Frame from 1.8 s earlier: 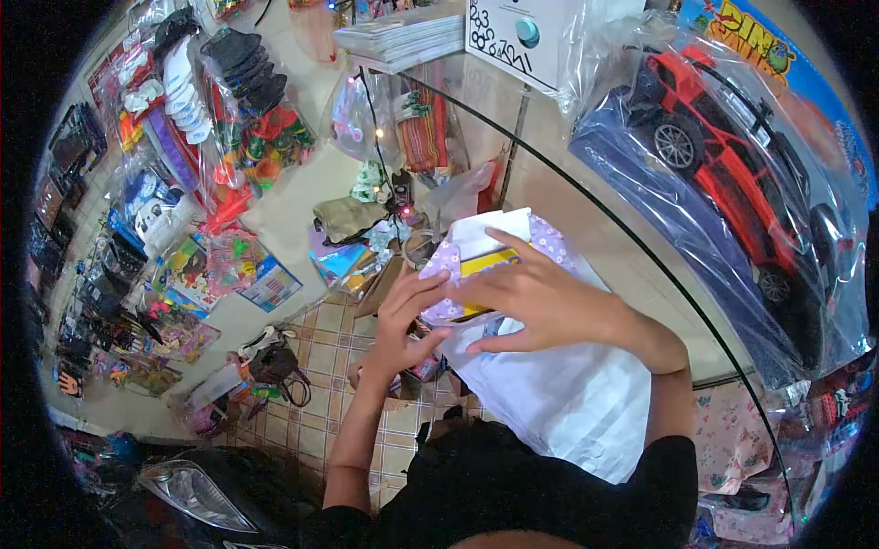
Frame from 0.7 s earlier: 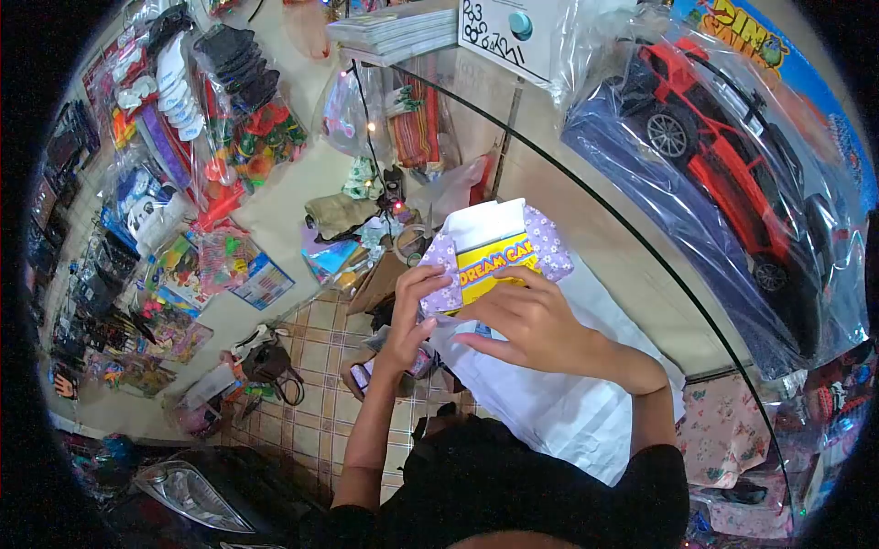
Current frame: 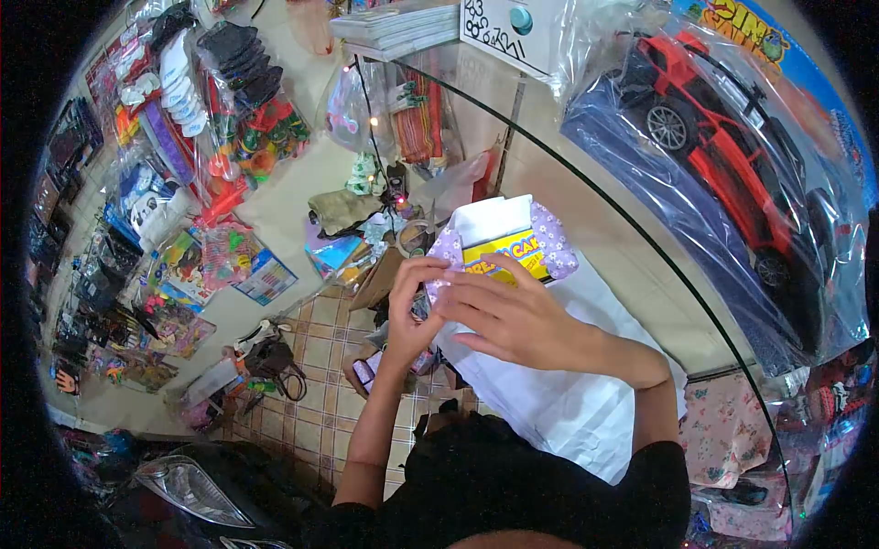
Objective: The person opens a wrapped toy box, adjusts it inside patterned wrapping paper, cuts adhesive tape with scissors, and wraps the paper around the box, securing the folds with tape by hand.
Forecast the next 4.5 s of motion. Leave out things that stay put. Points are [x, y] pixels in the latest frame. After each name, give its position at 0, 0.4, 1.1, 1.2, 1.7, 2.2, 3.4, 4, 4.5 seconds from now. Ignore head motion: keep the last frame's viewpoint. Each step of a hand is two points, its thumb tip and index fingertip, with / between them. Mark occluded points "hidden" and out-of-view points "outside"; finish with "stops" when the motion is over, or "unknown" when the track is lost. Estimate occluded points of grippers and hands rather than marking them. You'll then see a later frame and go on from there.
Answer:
toy box in purple floral wrapping paper: [500, 257] [498, 256] [499, 261] [497, 262] [497, 260] [504, 284] [489, 275] [498, 274] [501, 278]
left hand: [446, 297]/[444, 277] [449, 312]/[440, 292] [453, 327]/[450, 317] [453, 330]/[452, 317] [453, 319]/[466, 303] [462, 344]/[476, 326] [444, 327]/[446, 305] [451, 305]/[438, 279] [450, 298]/[434, 261]
right hand: [466, 330]/[453, 311] [479, 318]/[472, 311] [482, 328]/[478, 321] [481, 330]/[475, 324] [482, 326]/[489, 317] [458, 275]/[445, 240] [535, 244]/[512, 214] [552, 292]/[551, 271] [546, 263]/[558, 264]

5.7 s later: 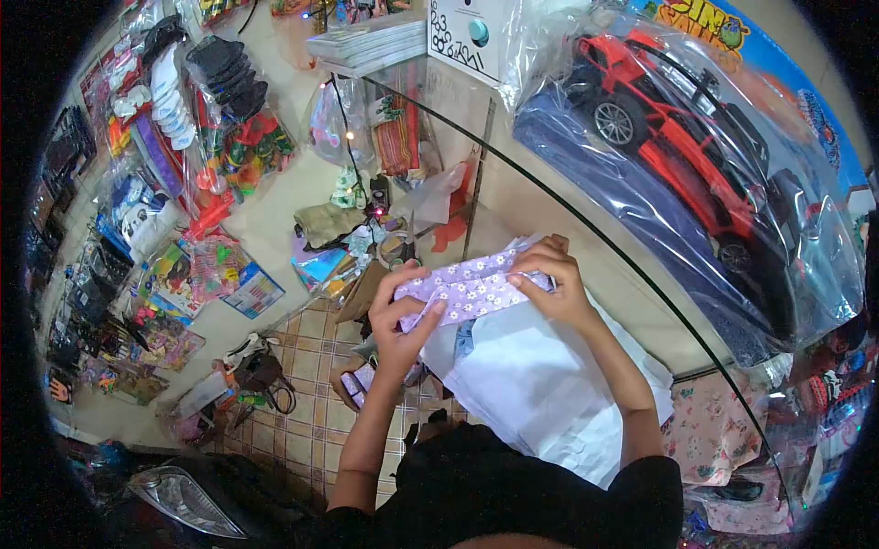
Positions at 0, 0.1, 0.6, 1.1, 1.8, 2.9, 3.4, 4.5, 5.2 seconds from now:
toy box in purple floral wrapping paper: [471, 288] [471, 288] [471, 292] [480, 289] [474, 292] [499, 302] [502, 291] [497, 303] [497, 303]
left hand: [441, 305]/[428, 312] [440, 303]/[424, 314] [438, 301]/[418, 303] [430, 314]/[465, 294] [445, 336]/[443, 291] [451, 350]/[467, 340] [453, 358]/[451, 333] [424, 317]/[406, 287] [374, 272]/[364, 258]
right hand: [509, 282]/[514, 275] [508, 280]/[512, 273] [506, 273]/[505, 269] [504, 274]/[522, 205] [523, 278]/[525, 243] [488, 361]/[509, 346] [469, 340]/[469, 330] [429, 305]/[420, 266] [398, 274]/[391, 253]

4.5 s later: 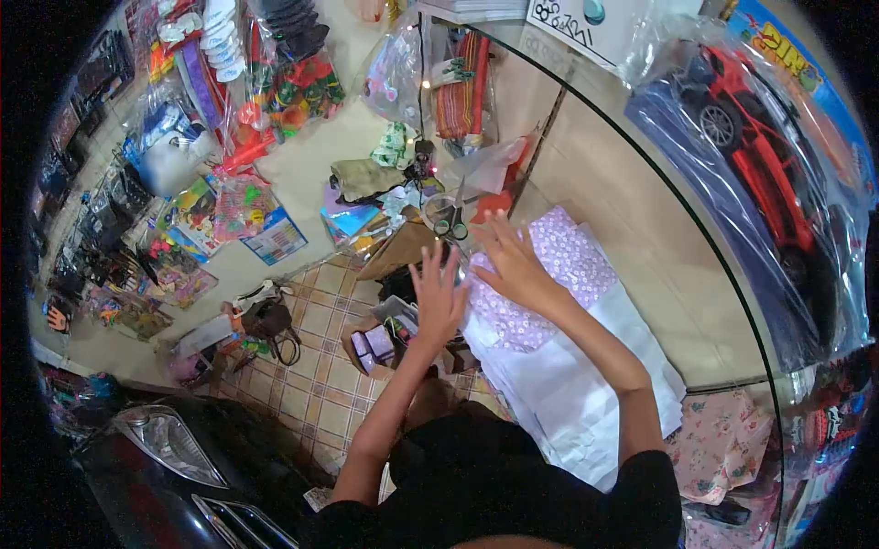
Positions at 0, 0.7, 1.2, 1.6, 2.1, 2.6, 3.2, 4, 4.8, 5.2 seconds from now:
roll of clear tape: [441, 211] [438, 210] [439, 211] [440, 211] [440, 211] [452, 208] [436, 198] [430, 213] [424, 202] [425, 212]
black-handled scissors: [455, 217] [449, 222] [450, 223] [450, 220] [451, 218] [471, 201] [468, 201] stops
left hand: [467, 283]/[453, 249] [417, 230]/[409, 214] [418, 217]/[416, 212] [419, 221]/[420, 218] [420, 221]/[423, 220] [418, 219]/[419, 220] [432, 231]/[414, 211] [445, 238]/[393, 187] [425, 225]/[419, 208] [416, 228]/[419, 218]
right hand: [476, 270]/[474, 229] [441, 236]/[438, 214] [443, 242]/[436, 220] [440, 236]/[442, 221] [441, 234]/[442, 221] [461, 233]/[464, 224] [448, 209]/[448, 204] [448, 241]/[429, 230] [436, 227]/[425, 220] [438, 232]/[427, 228]

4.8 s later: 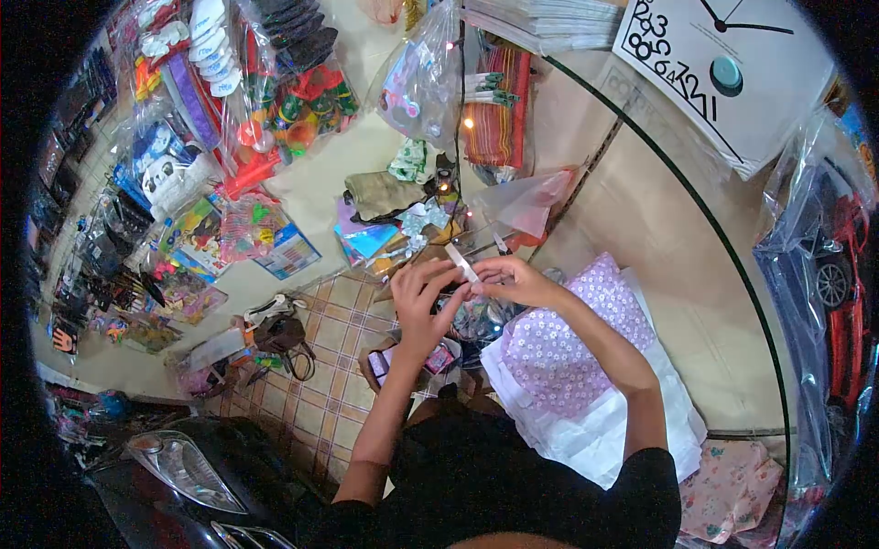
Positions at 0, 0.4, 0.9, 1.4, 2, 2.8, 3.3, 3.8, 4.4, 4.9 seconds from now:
roll of clear tape: [461, 264] [462, 274] [452, 270] [473, 285] [490, 258] [508, 279] stops
black-handled scissors: [504, 250] [505, 252] [504, 253] [510, 265] [519, 261] [532, 261] [534, 248] [499, 266] [515, 264] [522, 266]
strip of clear tape: hidden hidden hidden hidden hidden hidden hidden hidden [386, 273] [430, 312]
left hand: [463, 290]/[456, 272] [451, 291]/[456, 281] [387, 256]/[394, 257] [343, 274]/[347, 269] [336, 284]/[340, 279] [351, 302]/[361, 291] [361, 289]/[370, 287] [365, 275]/[374, 272] [337, 275]/[346, 271] [414, 312]/[424, 310]
right hand: [475, 291]/[462, 279] [477, 296]/[463, 287] [475, 302]/[471, 294] [507, 312]/[506, 296] [523, 284]/[515, 268] [533, 273]/[527, 251] [573, 269]/[552, 238] [529, 286]/[515, 256] [538, 276]/[520, 250] [465, 285]/[438, 299]

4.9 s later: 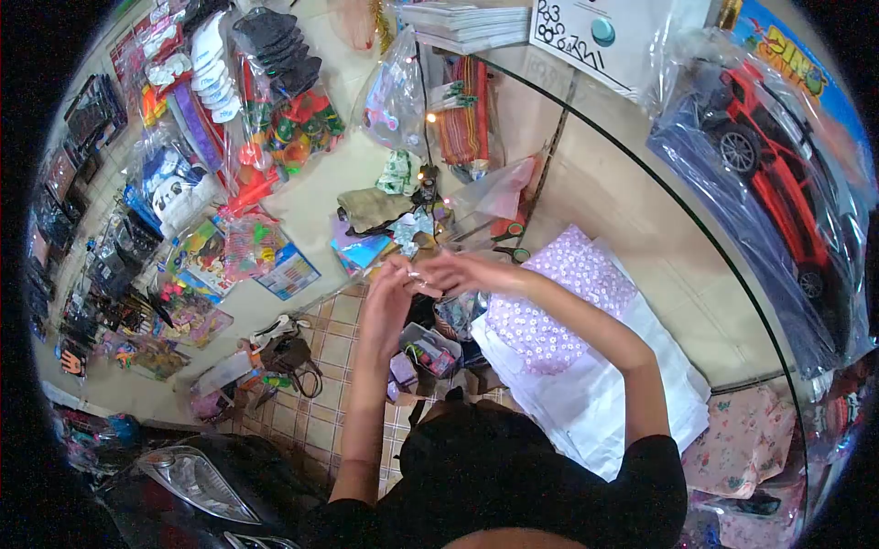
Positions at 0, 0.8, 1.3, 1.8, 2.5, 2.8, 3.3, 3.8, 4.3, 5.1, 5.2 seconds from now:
strip of clear tape: [415, 276] [452, 288] [475, 314] [504, 335] [511, 351] [509, 364] [518, 372] [516, 383] [513, 379] [554, 383] [553, 384]
left hand: [399, 270]/[408, 270] [421, 332]/[419, 327] [419, 331]/[422, 328] [448, 339]/[448, 346] [458, 365]/[465, 348] [461, 357]/[472, 349] [477, 360]/[481, 357] [485, 362]/[487, 361] [485, 356]/[489, 350] [523, 371]/[526, 362] [523, 372]/[524, 364]
right hand: [444, 252]/[423, 272] [498, 255]/[498, 233] [532, 285]/[518, 275] [555, 327]/[546, 315] [552, 362]/[551, 349] [548, 388]/[547, 376] [556, 397]/[557, 394] [545, 411]/[549, 407] [534, 420]/[537, 417] [579, 409]/[582, 407] [578, 409]/[583, 407]

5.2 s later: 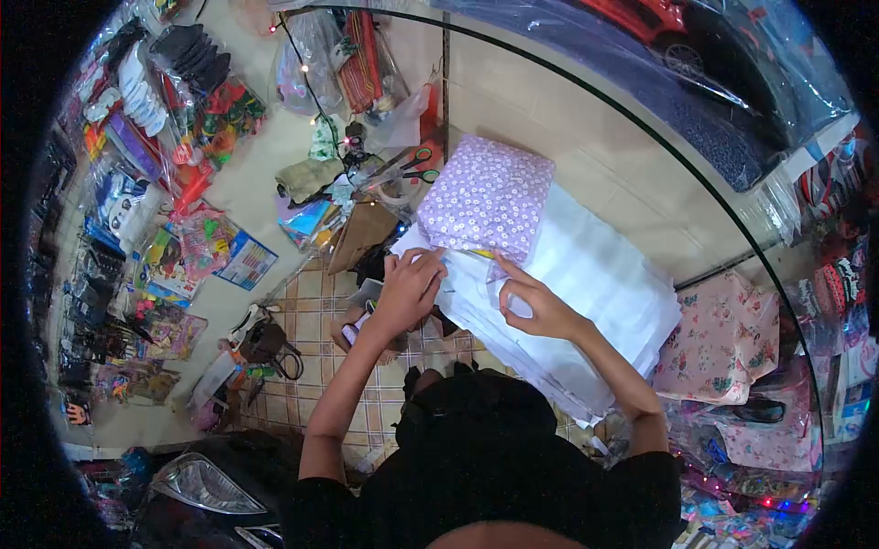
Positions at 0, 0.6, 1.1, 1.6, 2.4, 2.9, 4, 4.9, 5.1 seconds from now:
strip of clear tape: [472, 288] [471, 276] [487, 278] [497, 277] [499, 289] [497, 286] stops
left hand: [438, 281]/[438, 273] [434, 273]/[437, 270] [454, 303]/[457, 293] [471, 307]/[471, 286] [468, 304]/[460, 295] [466, 299]/[460, 293] [461, 293]/[460, 286] [469, 307]/[460, 307] [466, 301]/[457, 302]
right hand: [508, 313]/[511, 310] [504, 306]/[509, 289] [518, 306]/[530, 295] [525, 295]/[532, 267] [532, 298]/[542, 292] [528, 288]/[543, 286] [526, 280]/[540, 283] stops

